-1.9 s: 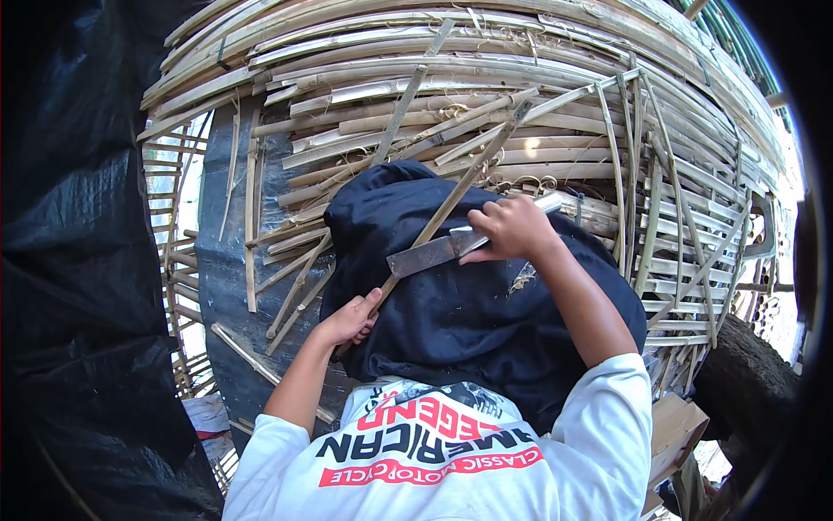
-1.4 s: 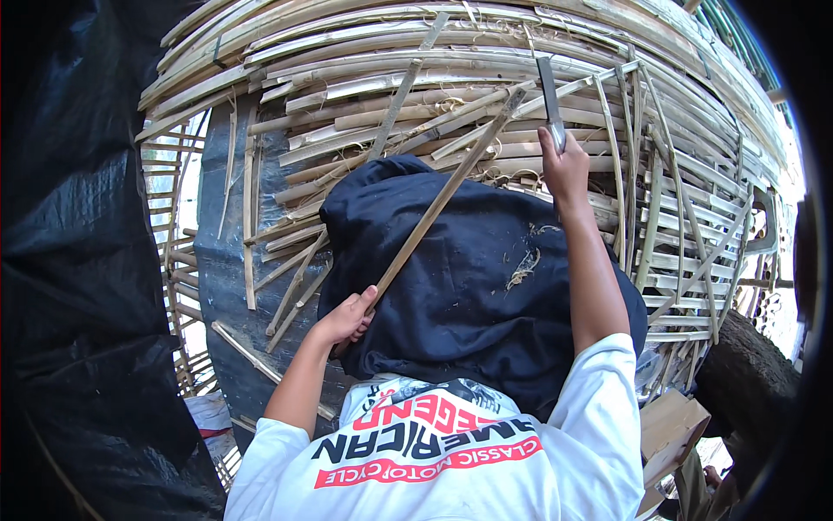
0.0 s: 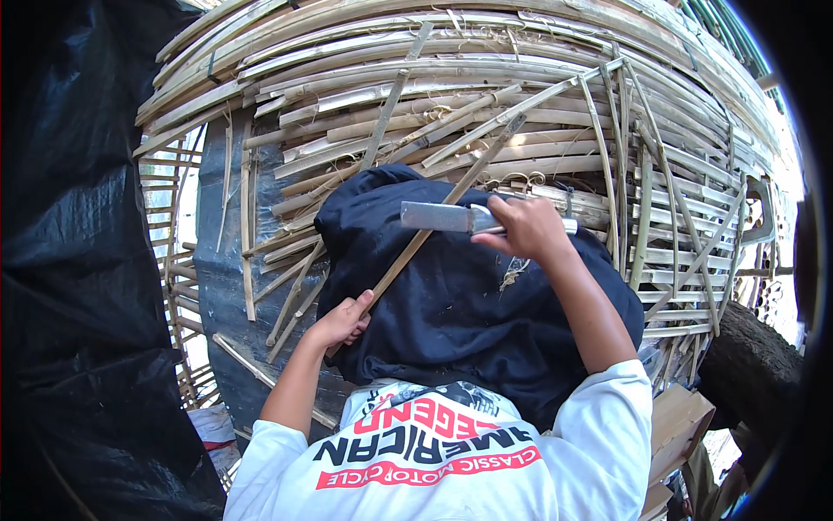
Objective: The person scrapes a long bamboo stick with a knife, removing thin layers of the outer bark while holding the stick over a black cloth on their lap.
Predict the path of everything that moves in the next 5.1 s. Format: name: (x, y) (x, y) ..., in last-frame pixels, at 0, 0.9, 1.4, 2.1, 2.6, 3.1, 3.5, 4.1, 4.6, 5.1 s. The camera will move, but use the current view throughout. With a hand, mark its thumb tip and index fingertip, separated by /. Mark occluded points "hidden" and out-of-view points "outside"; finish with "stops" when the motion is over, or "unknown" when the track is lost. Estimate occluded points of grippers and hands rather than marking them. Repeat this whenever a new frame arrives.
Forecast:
long bamboo stick: (428, 229) (440, 223) (407, 272) (408, 264) (409, 265) (427, 255) (421, 255) (425, 247) (423, 256) (428, 265)
broad-bladed metal knife: (474, 219) (563, 193) (453, 254) (448, 239) (450, 232) (564, 142) (469, 213) (511, 143) (548, 221) (533, 233)
left hand: (369, 285)/(354, 322) (370, 291)/(350, 326) (347, 348)/(340, 376) (382, 361)/(385, 351) (384, 350)/(389, 345) (376, 338)/(386, 348) (368, 331)/(378, 353) (371, 330)/(381, 352) (363, 336)/(371, 354) (362, 333)/(355, 352)
right hand: (479, 228)/(505, 207) (548, 200)/(548, 204) (450, 275)/(479, 256) (448, 257)/(485, 237) (449, 253)/(484, 233) (557, 156)/(577, 158) (467, 230)/(503, 207) (490, 178)/(525, 166) (533, 237)/(538, 234) (537, 238)/(537, 254)

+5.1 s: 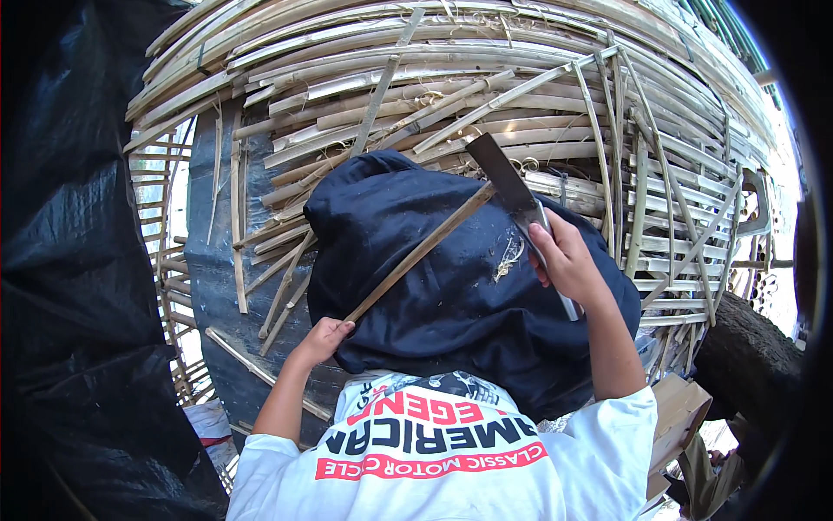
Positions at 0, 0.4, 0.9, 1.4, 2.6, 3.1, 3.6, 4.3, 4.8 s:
long bamboo stick: (419, 251) (424, 256) (423, 257) (424, 249) (430, 206) (443, 210) (464, 203) (299, 135) (358, 239)
broad-bladed metal knife: (527, 218) (533, 228) (530, 243) (540, 226) (583, 262) (441, 266) (438, 269) (559, 281) (604, 288)
left hand: (353, 322)/(347, 342) (353, 322)/(334, 341) (355, 321)/(336, 340) (352, 318)/(333, 338) (344, 282)/(329, 290) (370, 294)/(356, 306) (370, 294)/(355, 303) (368, 164)/(433, 166) (422, 252)/(458, 224)
right hand: (532, 223)/(531, 239) (532, 238)/(529, 249) (535, 254)/(525, 259) (538, 240)/(540, 253) (571, 285)/(566, 272) (449, 291)/(455, 256) (448, 297)/(457, 261) (529, 295)/(534, 286) (550, 295)/(571, 278)

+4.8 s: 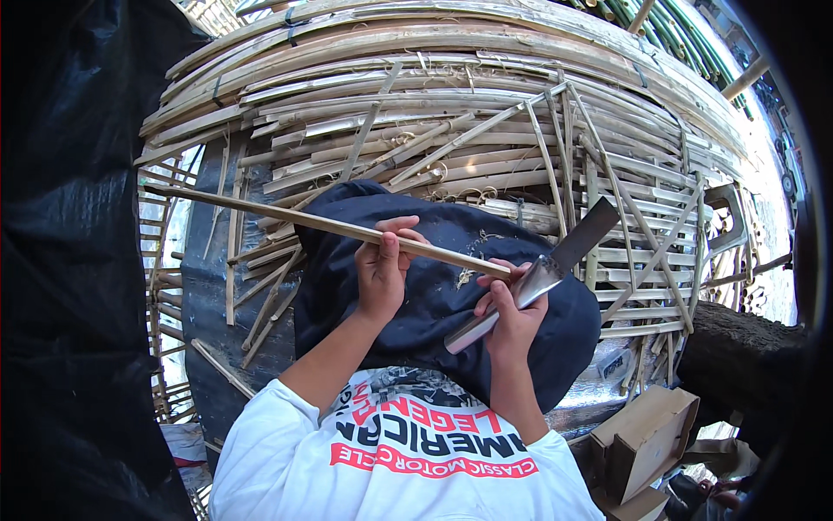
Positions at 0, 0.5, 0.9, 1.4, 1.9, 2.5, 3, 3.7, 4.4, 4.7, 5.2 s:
long bamboo stick: (336, 227) (402, 298) (397, 270) (382, 265) (386, 270) (376, 267) (382, 257) (377, 264) (366, 270) (365, 262) (371, 257)
broad-bladed metal knife: (544, 271) (571, 256) (537, 214) (411, 250) (561, 149) (411, 248) (432, 219) (458, 222) (403, 238) (433, 207) (401, 237)
left hand: (382, 234)/(413, 219) (398, 351)/(392, 321) (366, 315)/(357, 327) (367, 301)/(362, 316) (367, 308)/(361, 321) (358, 295)/(348, 321) (358, 296)/(344, 321) (356, 303)/(350, 328) (353, 299)/(347, 315) (354, 291)/(349, 307) (355, 292)/(353, 308)
right hand: (495, 278)/(514, 266) (523, 260)/(546, 248) (507, 231)/(520, 219) (436, 252)/(435, 244) (566, 167)/(573, 166) (433, 250)/(436, 240) (453, 220)/(456, 212) (466, 232)/(472, 226) (430, 228)/(430, 220) (456, 203)/(460, 195) (430, 230)/(430, 226)

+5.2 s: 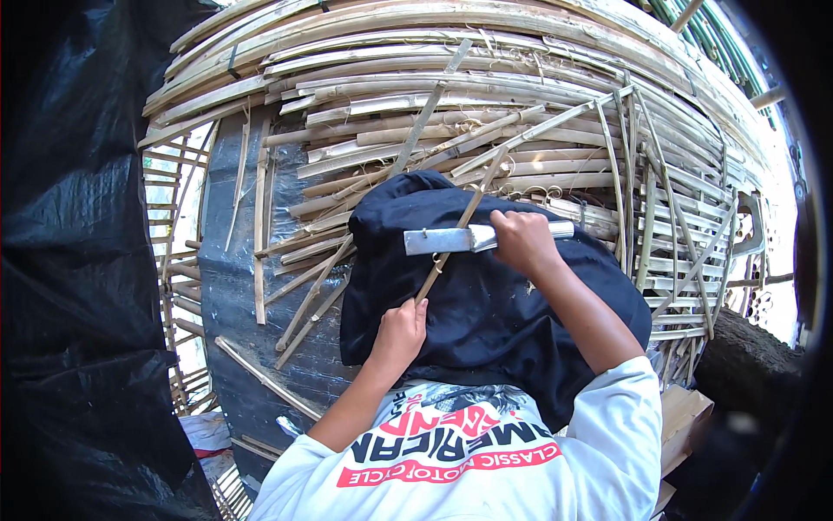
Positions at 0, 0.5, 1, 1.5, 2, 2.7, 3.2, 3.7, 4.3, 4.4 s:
broad-bladed metal knife: (472, 238) (474, 228) (559, 205) (487, 222) (502, 191) (481, 214) (483, 206) (515, 164) (483, 203) (469, 235)
left hand: (426, 300)/(419, 315) (425, 296)/(418, 311) (412, 298)/(406, 331) (417, 302)/(405, 334) (420, 299)/(409, 330) (422, 296)/(410, 329) (427, 295)/(415, 327) (424, 295)/(415, 331) stops
right hand: (504, 233)/(505, 229) (505, 206)/(507, 201) (543, 215)/(557, 223) (484, 237)/(513, 225) (494, 206)/(526, 204) (476, 232)/(509, 220) (477, 223)/(510, 214) (502, 187)/(531, 189) (479, 218)/(509, 212) (468, 252)/(500, 237)

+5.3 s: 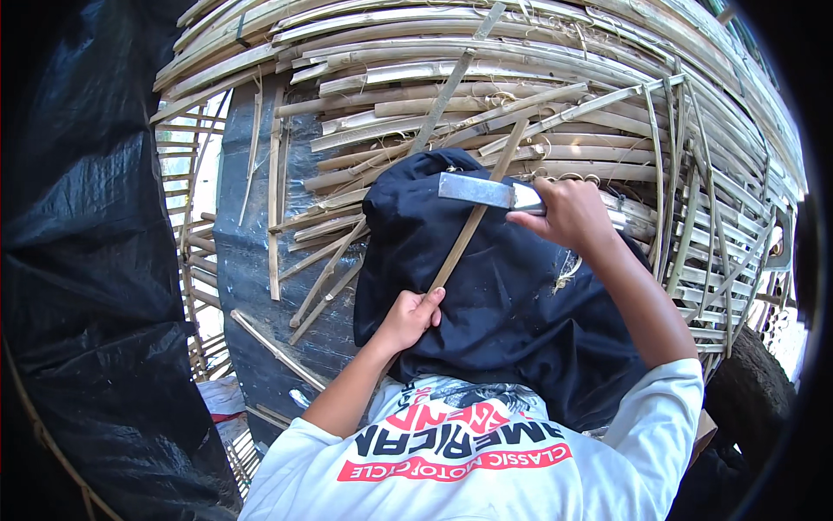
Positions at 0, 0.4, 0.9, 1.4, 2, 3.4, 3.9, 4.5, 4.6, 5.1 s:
broad-bladed metal knife: (514, 197) (538, 163) (519, 191) (506, 210) (510, 189) (509, 203) (481, 230) (500, 200) (488, 218) (522, 192)
right hand: (512, 218)/(553, 204) (530, 180)/(566, 181) (515, 207)/(549, 202) (503, 229)/(539, 219) (507, 203)/(542, 196) (507, 220)/(540, 205) (483, 251)/(521, 228) (495, 222)/(536, 210) (489, 235)/(529, 218) (512, 208)/(543, 205)

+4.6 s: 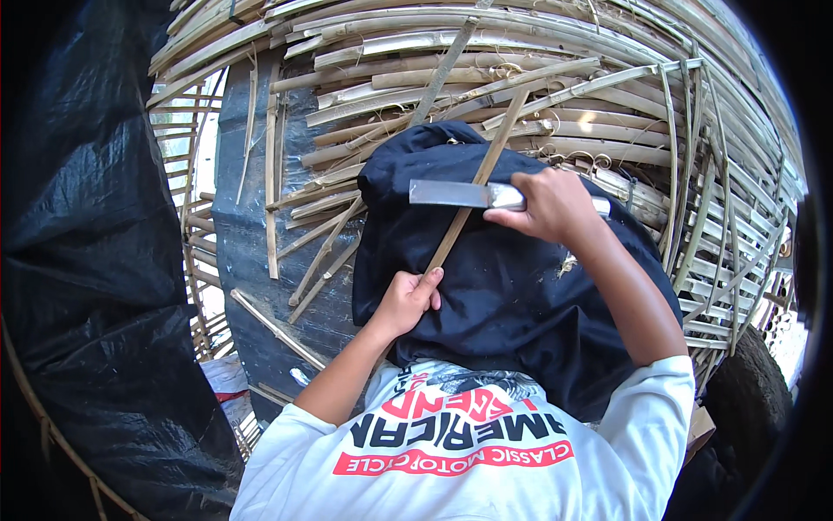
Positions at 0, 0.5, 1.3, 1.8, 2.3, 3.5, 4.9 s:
broad-bladed metal knife: (489, 197) (527, 170) (537, 149) (553, 174) (580, 189) (539, 222) (561, 199)
left hand: (440, 269)/(434, 308) (443, 267)/(438, 306) (447, 268)/(439, 307) (449, 270)/(441, 308) (430, 286)/(419, 316) (432, 281)/(419, 300) (434, 276)/(419, 291)
right hand: (490, 215)/(533, 198) (515, 186)/(549, 184) (527, 164)/(565, 165) (548, 193)/(556, 187) (580, 200)/(576, 203) (552, 241)/(555, 201) (571, 227)/(569, 184)

